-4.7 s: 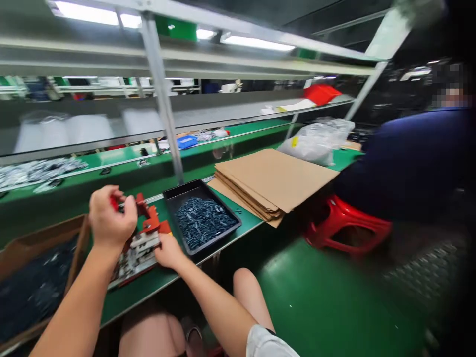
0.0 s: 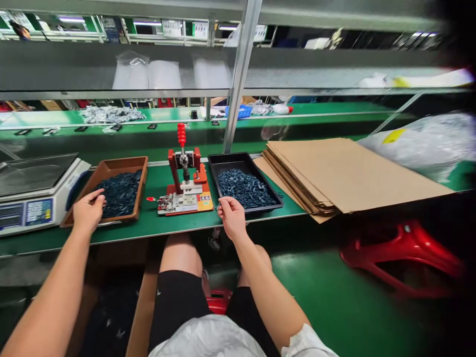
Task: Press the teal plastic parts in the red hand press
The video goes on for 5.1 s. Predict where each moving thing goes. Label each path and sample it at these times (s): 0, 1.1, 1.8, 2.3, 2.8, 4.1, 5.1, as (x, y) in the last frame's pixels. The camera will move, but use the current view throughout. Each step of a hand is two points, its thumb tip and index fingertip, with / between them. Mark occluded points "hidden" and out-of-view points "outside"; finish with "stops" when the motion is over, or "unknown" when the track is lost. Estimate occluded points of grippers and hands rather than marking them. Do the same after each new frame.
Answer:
flat teal plastic part: (97, 198) hidden (188, 198) (187, 199) (188, 200) hidden hidden
thin teal plastic part: (221, 201) (202, 212) (200, 199) (194, 199) (193, 201) hidden hidden
right hand: (220, 199)/(219, 201) (203, 211)/(200, 210) (201, 200)/(199, 199) (193, 199)/(190, 198) (193, 200)/(190, 198) (193, 200)/(191, 200) (195, 197)/(194, 196)

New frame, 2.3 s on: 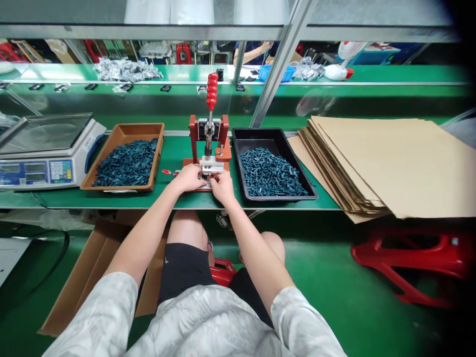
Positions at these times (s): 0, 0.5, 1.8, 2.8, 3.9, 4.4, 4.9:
left hand: (205, 182)/(207, 177) (205, 181)/(208, 176) (176, 155)/(178, 154) (202, 86)/(201, 74) (231, 95)/(226, 89) (188, 148)/(179, 134) (166, 159)/(177, 164)

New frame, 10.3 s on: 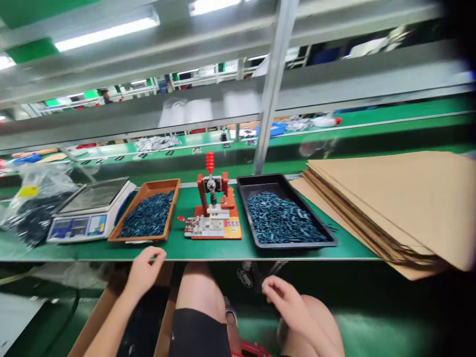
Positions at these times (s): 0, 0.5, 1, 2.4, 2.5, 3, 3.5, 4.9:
flat teal plastic part: hidden hidden (161, 216) (203, 219) (206, 218) (212, 222) (211, 226) hidden
thin teal plastic part: hidden hidden hidden (232, 232) (232, 233) (228, 232) (220, 225) hidden
left hand: (163, 254)/(163, 257) (163, 217)/(163, 215) (159, 215)/(161, 215) (206, 219)/(207, 217) (209, 220)/(210, 220) (213, 220)/(213, 219) (214, 230)/(214, 224) (192, 205)/(193, 199)
right hand: (261, 285)/(262, 292) (268, 225)/(263, 220) (269, 221)/(269, 223) (233, 235)/(228, 235) (232, 235)/(228, 234) (230, 233)/(227, 230) (219, 223)/(216, 221) (220, 224)/(217, 223)

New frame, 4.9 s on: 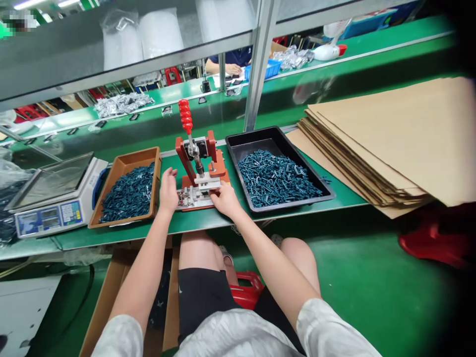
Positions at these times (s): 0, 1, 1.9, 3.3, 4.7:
red ribbed press lever: (185, 116) (192, 163) (180, 121) stops
left hand: (174, 177)/(176, 169) (208, 156)/(208, 160) (185, 194)/(185, 190) (169, 185)/(179, 192) (184, 206)/(180, 198)

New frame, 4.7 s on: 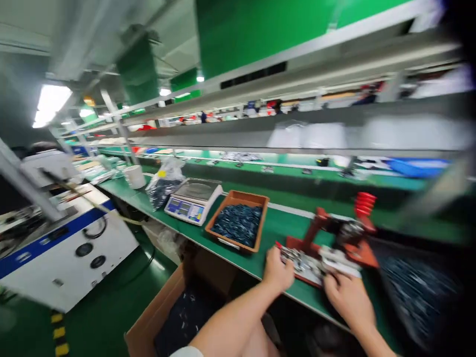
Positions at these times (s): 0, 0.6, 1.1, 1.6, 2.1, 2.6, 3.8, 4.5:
flat teal plastic part: hidden hidden hidden hidden (240, 224) (243, 224) (300, 254) (312, 259)
thin teal plastic part: hidden hidden hidden hidden hidden (473, 310) (360, 285) (356, 283)
left hand: (289, 261)/(285, 251) (291, 331)/(292, 327) (207, 288)/(202, 285) (247, 227)/(243, 223) (242, 225)/(241, 222) (244, 226)/(243, 226) (301, 257)/(304, 256) (316, 259)/(313, 255)

